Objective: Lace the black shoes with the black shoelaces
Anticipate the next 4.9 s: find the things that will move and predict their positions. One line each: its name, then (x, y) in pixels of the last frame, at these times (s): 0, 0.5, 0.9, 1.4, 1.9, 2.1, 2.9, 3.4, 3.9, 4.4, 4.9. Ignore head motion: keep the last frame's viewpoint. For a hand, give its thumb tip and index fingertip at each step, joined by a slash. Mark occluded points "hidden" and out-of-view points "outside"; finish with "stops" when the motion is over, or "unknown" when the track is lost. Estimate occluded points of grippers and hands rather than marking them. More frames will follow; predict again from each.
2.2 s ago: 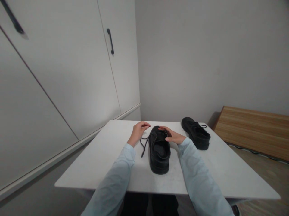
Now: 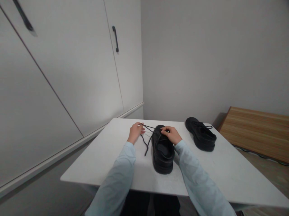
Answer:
black shoelace: (149, 133) (153, 133) (165, 130) (165, 129) (171, 127) (173, 128) (172, 129) (170, 132) (169, 135) stops
left hand: (144, 125)/(145, 125) (149, 124)/(150, 123) (156, 131)/(155, 128) (153, 127)/(153, 126) (162, 142)/(163, 129) (160, 142)/(161, 129) (159, 143)/(160, 131) (163, 138)/(167, 133) (161, 134)/(166, 135) (162, 134)/(166, 135) (163, 135)/(164, 134)
right hand: (161, 132)/(162, 133) (171, 122)/(173, 125) (178, 119)/(179, 121) (177, 119)/(179, 121) (190, 117)/(190, 120) (196, 117)/(195, 121) (203, 110)/(203, 112) (174, 129)/(176, 129) (167, 135)/(171, 136) (166, 135)/(169, 135) (165, 133)/(168, 132)

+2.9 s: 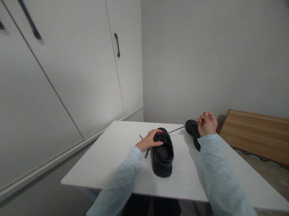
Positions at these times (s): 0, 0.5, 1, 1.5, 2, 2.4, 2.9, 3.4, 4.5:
black shoelace: (175, 130) (173, 133) (172, 136) (172, 136) (172, 137) (171, 137) (171, 137) (156, 132) (151, 134)
left hand: (162, 144)/(163, 133) (166, 139)/(170, 134) (165, 135)/(169, 136) (165, 135)/(169, 137) (167, 136)/(167, 135) (168, 138)/(168, 137) (168, 137)/(168, 137) (153, 122)/(153, 125) (138, 116)/(138, 119)
right hand: (205, 111)/(205, 113) (177, 130)/(179, 130) (171, 137)/(174, 137) (169, 137)/(172, 136) (168, 135)/(171, 133) (167, 135)/(170, 134) (168, 134)/(171, 134) (169, 146)/(163, 129) (170, 147)/(163, 131)

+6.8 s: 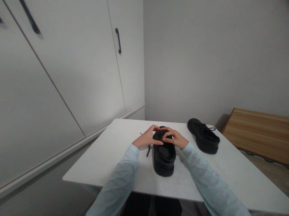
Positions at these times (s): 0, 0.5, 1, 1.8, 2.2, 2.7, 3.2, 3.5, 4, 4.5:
black shoelace: (156, 138) (161, 137) (169, 136) (173, 144) (173, 147) (152, 140) (150, 142) (149, 142) (153, 139) (159, 134)
left hand: (162, 145)/(160, 130) (163, 146)/(161, 130) (162, 146)/(161, 132) (161, 146)/(161, 134) (161, 142)/(161, 133) (144, 132)/(141, 132) (140, 134)/(139, 134) (150, 128)/(150, 128) (161, 130)/(159, 129) (164, 133)/(162, 129)
right hand: (162, 140)/(163, 141) (165, 137)/(166, 140) (175, 127)/(176, 131) (178, 133)/(180, 137) (177, 138)/(178, 142) (182, 143)/(173, 139) (172, 129)/(172, 128) (170, 128)/(170, 126) (164, 131)/(161, 128) (166, 129)/(164, 129)

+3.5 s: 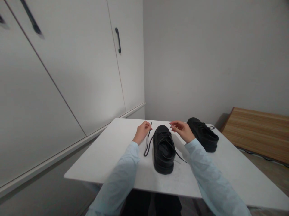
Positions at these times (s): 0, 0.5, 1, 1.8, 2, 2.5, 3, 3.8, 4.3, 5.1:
black shoelace: (149, 141) (154, 137) (159, 133) (170, 133) (170, 133) (170, 134) (170, 134) stops
left hand: (151, 126)/(151, 127) (162, 129)/(160, 128) (164, 131)/(163, 128) (164, 134)/(165, 133) (164, 135)/(165, 134) (165, 135)/(166, 135) (166, 136)/(167, 136) (168, 137)/(166, 137) stops
right hand: (171, 126)/(170, 125) (165, 130)/(162, 127) (167, 128)/(165, 128) (171, 133)/(174, 133) (171, 134)/(174, 134) (171, 134)/(174, 136) (171, 134)/(175, 139) (172, 135)/(175, 140) (169, 134)/(176, 139) (172, 136)/(173, 137)

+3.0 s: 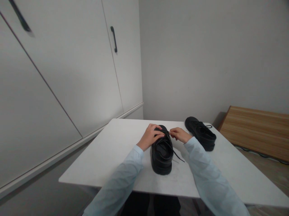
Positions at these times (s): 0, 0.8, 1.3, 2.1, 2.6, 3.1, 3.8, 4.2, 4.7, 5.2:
black shoelace: (168, 134) (169, 136) (169, 136) (169, 136) (169, 136) (166, 135) (154, 132) (153, 129) (151, 129) (147, 128)
left hand: (164, 136)/(165, 135) (166, 137)/(165, 137) (167, 136)/(164, 136) (167, 136)/(166, 136) (166, 136)/(165, 137) (163, 130)/(163, 131) (153, 119)/(154, 122) (148, 119)/(148, 118) (144, 121)/(143, 119) (129, 112)/(128, 113)
right hand: (169, 133)/(173, 138) (170, 134)/(174, 139) (167, 133)/(174, 138) (170, 135)/(171, 136) (171, 135)/(171, 136) (168, 141)/(162, 130) (168, 141)/(163, 133) (167, 142)/(162, 129) stops

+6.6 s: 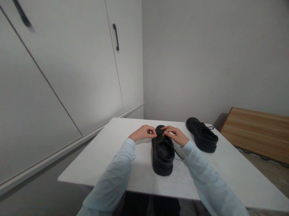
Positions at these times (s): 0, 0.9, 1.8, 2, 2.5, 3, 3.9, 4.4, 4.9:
black shoelace: (157, 136) (158, 137) (156, 138) (156, 138) (161, 136) (164, 134) (173, 129) (175, 132) (175, 133)
left hand: (157, 137)/(155, 137) (159, 137)/(157, 137) (160, 136)/(157, 134) (160, 136)/(157, 133) (162, 141)/(163, 132) (162, 144)/(163, 132) stops
right hand: (164, 132)/(162, 136) (163, 136)/(160, 137) (161, 137)/(161, 139) (161, 138)/(161, 139) (163, 136)/(162, 138) (165, 131)/(164, 134) (192, 115)/(192, 120) (200, 115)/(198, 119) (193, 116)/(192, 119)

